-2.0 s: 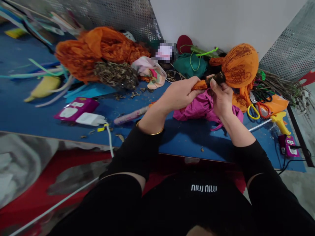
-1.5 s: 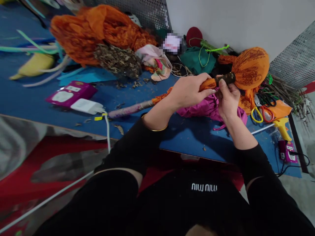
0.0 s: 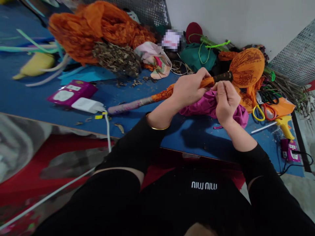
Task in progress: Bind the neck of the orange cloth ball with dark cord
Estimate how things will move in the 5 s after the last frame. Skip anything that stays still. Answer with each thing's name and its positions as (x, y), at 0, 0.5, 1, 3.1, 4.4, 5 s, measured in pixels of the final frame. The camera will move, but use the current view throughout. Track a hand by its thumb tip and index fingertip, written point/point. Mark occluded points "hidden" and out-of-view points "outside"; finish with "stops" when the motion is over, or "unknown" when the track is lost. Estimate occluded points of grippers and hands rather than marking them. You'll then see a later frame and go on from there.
stick with orange cloth ball: (247, 68) (256, 73) (256, 83) (247, 66) (246, 67) (251, 82)
dark cord: (223, 77) (222, 88) (225, 93) (218, 75) (213, 82) (220, 91)
left hand: (208, 86)/(208, 78) (209, 93)/(210, 87) (210, 97)/(212, 89) (199, 85)/(205, 73) (206, 88)/(207, 82) (208, 94)/(209, 87)
right hand: (221, 80)/(213, 91) (229, 77)/(222, 89) (229, 71)/(220, 85) (202, 90)/(203, 84) (218, 75)/(217, 92) (219, 72)/(215, 86)

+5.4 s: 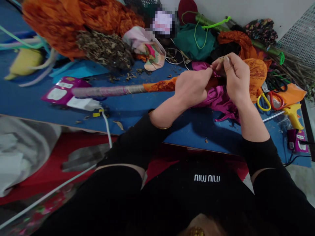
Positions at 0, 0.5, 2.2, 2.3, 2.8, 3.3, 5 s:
stick with orange cloth ball: (257, 75) (258, 78) hidden (251, 51) (250, 52) (255, 58) (241, 77)
dark cord: (221, 81) (224, 80) (221, 59) (216, 65) (220, 64) (217, 76) (220, 78)
left hand: (203, 86)/(210, 77) (211, 85)/(216, 83) unknown
right hand: (218, 48)/(216, 70) (219, 52)/(222, 70) (216, 66)/(205, 78) (221, 61)/(210, 74) (228, 62)/(212, 78) (221, 53)/(217, 72) (264, 44)/(270, 59)

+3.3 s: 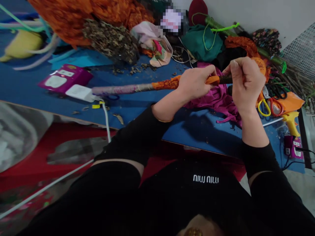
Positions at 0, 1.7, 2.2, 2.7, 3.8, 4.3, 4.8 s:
stick with orange cloth ball: (260, 66) (245, 82) (259, 52) (255, 52) (254, 60) (258, 80) (258, 84)
dark cord: (225, 79) (225, 82) (227, 74) (231, 61) (220, 75) (226, 84) (226, 85)
left hand: (211, 85)/(215, 78) (206, 84)/(212, 77) (208, 78)/(211, 66) (208, 76)/(211, 67) (211, 81)/(213, 75) (209, 86)/(213, 79) (210, 87)/(219, 77)
right hand: (232, 59)/(225, 76) (271, 54)/(274, 68) unknown

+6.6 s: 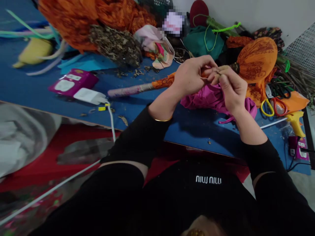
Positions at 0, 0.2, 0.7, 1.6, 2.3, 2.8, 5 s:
stick with orange cloth ball: (257, 60) (256, 64) (256, 64) (260, 76) (260, 86) (259, 88) hidden
dark cord: (234, 67) (231, 70) (229, 71) (227, 85) (228, 87) (228, 86) (225, 68)
left hand: (211, 78)/(214, 71) (212, 80)/(215, 71) (213, 81)/(214, 74) (214, 89)/(216, 84) (210, 91)/(216, 81) (215, 89)/(222, 86) unknown
right hand: (216, 71)/(210, 84) (231, 65)/(218, 81) (229, 73)/(214, 78) (229, 60)/(222, 76) (230, 55)/(224, 71) (225, 59)/(222, 73) (234, 64)/(221, 80)

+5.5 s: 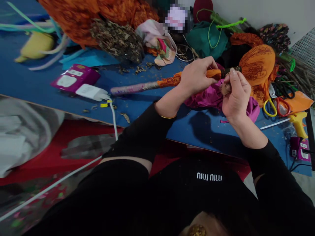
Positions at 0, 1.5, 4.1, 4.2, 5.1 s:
stick with orange cloth ball: (257, 64) (261, 84) hidden (257, 60) (262, 89)
dark cord: (227, 71) (229, 87) (229, 67) (229, 68) (229, 85)
left hand: (214, 80)/(215, 73) (213, 88)/(216, 82) unknown
right hand: (236, 64)/(223, 81) (239, 53)/(232, 72) (231, 65)/(223, 84) (228, 67)/(220, 84) (233, 54)/(228, 75)

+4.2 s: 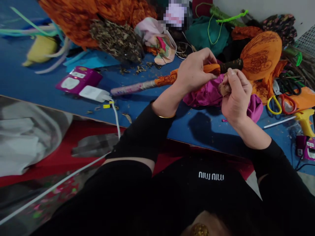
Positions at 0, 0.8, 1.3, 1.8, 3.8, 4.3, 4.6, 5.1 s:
stick with orange cloth ball: (261, 56) (266, 86) (261, 80) (263, 85) hidden (257, 64) (264, 57) (265, 70)
dark cord: (230, 65) (231, 83) (229, 85) (230, 84) (234, 66) (223, 73) (231, 77) (230, 81)
left hand: (214, 76)/(215, 69) (216, 87)/(217, 81) (216, 87)/(217, 80) (216, 87)/(224, 77) unknown
right hand: (229, 64)/(221, 83) (234, 50)/(229, 73) (237, 52)/(227, 65) (234, 49)/(232, 69) (226, 64)/(221, 82) (228, 62)/(220, 83) (235, 52)/(234, 75) (234, 59)/(226, 74)

